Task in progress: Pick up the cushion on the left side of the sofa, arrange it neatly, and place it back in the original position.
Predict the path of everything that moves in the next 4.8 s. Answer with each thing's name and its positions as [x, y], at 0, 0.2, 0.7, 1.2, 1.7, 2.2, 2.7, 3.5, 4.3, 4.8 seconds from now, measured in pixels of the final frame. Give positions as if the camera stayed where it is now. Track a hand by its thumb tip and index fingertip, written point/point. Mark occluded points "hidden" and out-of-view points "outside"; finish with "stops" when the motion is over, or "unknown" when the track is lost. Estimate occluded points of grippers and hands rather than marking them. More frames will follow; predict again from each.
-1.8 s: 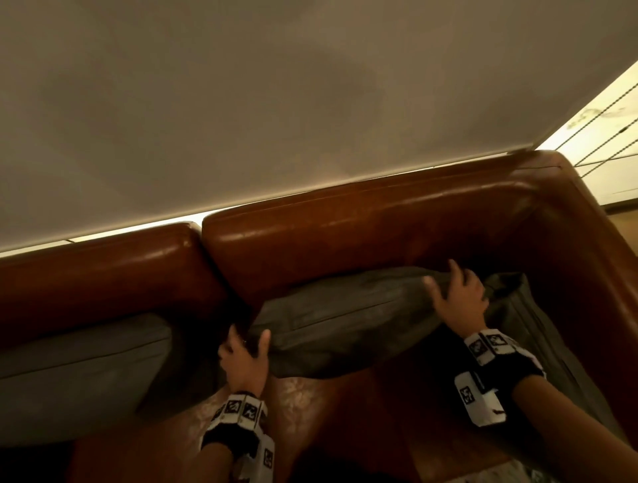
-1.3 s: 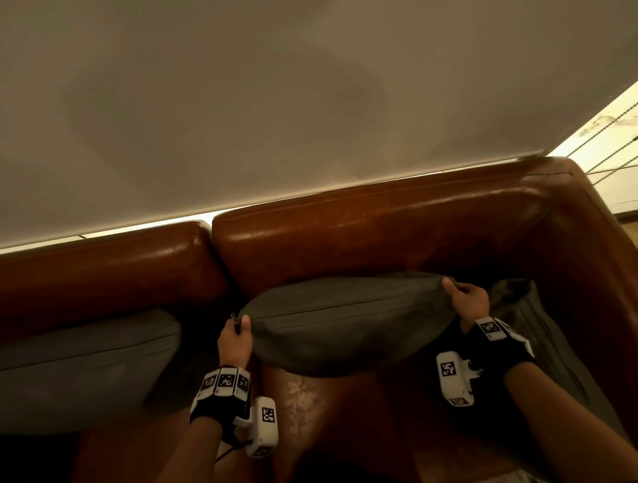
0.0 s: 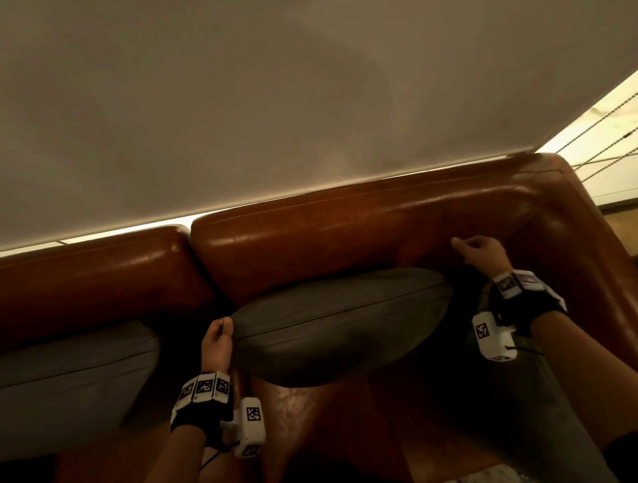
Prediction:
grey zippered cushion: [341, 325] [338, 324] [342, 321] [340, 321] [345, 319] [340, 321] [342, 321] [338, 324] [337, 328] [335, 338]
left hand: [228, 318]/[235, 321] [232, 313]/[237, 316] [228, 313]/[237, 327] [237, 311]/[237, 317] [250, 300]/[248, 311] [237, 323]/[232, 331] [224, 317]/[219, 323] [227, 336]/[214, 333] [226, 330]/[225, 332] [244, 480]/[251, 467]
right hand: [454, 238]/[460, 249] [398, 261]/[412, 269] [425, 259]/[435, 277] [434, 269]/[448, 264] [348, 312]/[340, 292] [446, 274]/[447, 290] [451, 275]/[447, 297] [441, 278]/[446, 291] [448, 292]/[452, 299] [572, 401]/[580, 398]

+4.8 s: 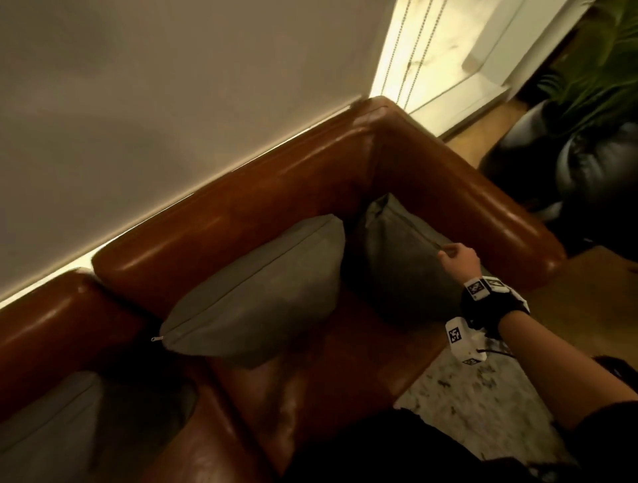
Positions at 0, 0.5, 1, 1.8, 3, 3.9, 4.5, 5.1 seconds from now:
grey zippered cushion: [414, 264] [417, 263] [439, 301] [414, 326] [406, 327] [395, 336] [435, 332] [422, 329]
left hand: [240, 453]/[243, 443] [298, 372]/[303, 372] [398, 286]/[378, 289] [367, 363]/[361, 355] [345, 351]/[348, 340] [296, 352]/[318, 352] [363, 317]/[350, 309] [446, 335]/[438, 302]
right hand: [439, 252]/[446, 249] [475, 283]/[473, 291] [509, 318]/[506, 309] [489, 298]/[480, 303] [481, 299]/[479, 301] [478, 268]/[478, 282] [506, 262]/[517, 274] [456, 270]/[431, 276]

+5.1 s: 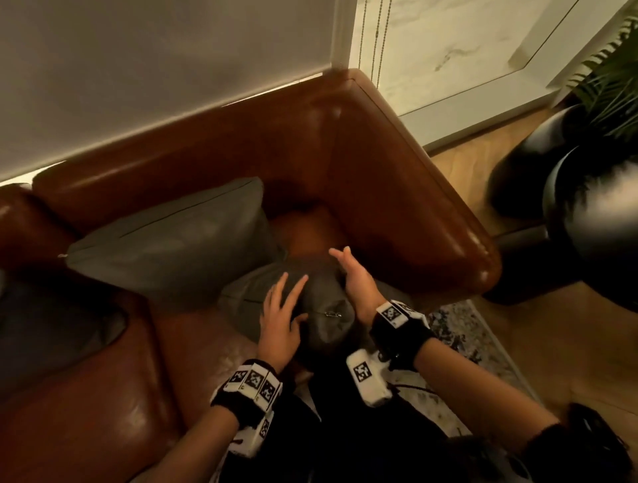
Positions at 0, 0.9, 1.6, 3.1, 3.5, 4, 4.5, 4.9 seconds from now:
grey zippered cushion: [309, 304] [326, 300] [309, 314] [327, 285] [279, 270] [329, 272] [332, 270] [330, 283]
left hand: [309, 308]/[305, 273] [275, 284]/[264, 273] [235, 309]/[225, 319] [231, 278]/[230, 297] [309, 227]/[306, 256] [248, 273]/[249, 271] [257, 276]/[260, 278] [242, 252]/[246, 271]
right hand: [341, 248]/[324, 251] [388, 322]/[385, 316] [394, 291]/[399, 307] [412, 245]/[408, 241] [344, 299]/[361, 258] [399, 259]/[413, 265] [398, 258]/[407, 265] [401, 272]/[409, 278]

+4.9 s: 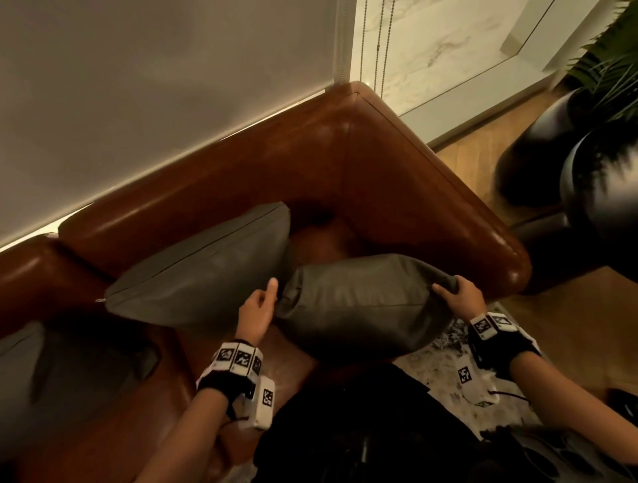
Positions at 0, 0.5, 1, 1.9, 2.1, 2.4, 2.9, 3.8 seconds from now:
grey zippered cushion: [364, 304] [349, 299] [353, 298] [386, 279] [391, 257] [390, 254] [405, 253] [384, 249]
left hand: [275, 283]/[280, 300] [247, 270]/[251, 286] [251, 263]/[250, 274] [321, 230]/[313, 243] [333, 190]/[329, 197] [341, 191]/[336, 200] [358, 244]/[401, 210] [354, 235]/[388, 221]
right hand: [433, 284]/[441, 289] [437, 269]/[447, 292] [456, 261]/[461, 297] [463, 310]/[464, 315] [467, 292]/[469, 300] [366, 304]/[357, 277] [366, 299]/[355, 300] [371, 296]/[406, 258]

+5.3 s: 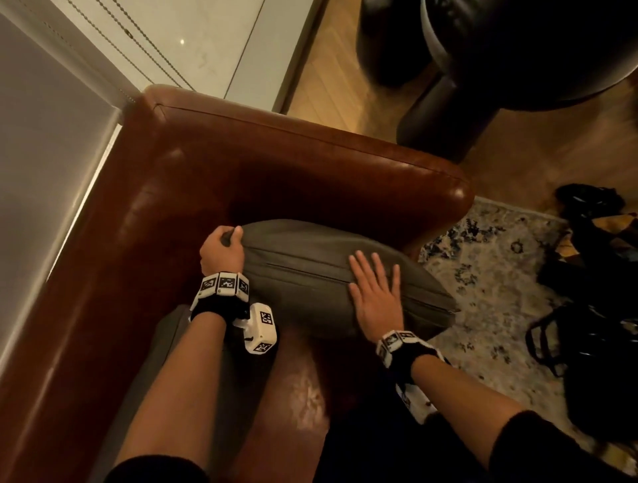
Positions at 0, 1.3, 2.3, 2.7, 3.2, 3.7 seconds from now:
grey zippered cushion: [334, 279] [328, 283] [331, 280] [321, 282] stops
left hand: [237, 227]/[238, 232] [214, 224]/[211, 228] [217, 244]/[211, 222] [205, 240]/[199, 239] [206, 247]/[197, 253] [208, 212]/[217, 232]
right hand: [353, 285]/[355, 259] [440, 284]/[430, 295] [433, 288]/[428, 296] [428, 312]/[431, 317] [414, 332]/[421, 311] [433, 285]/[424, 299]

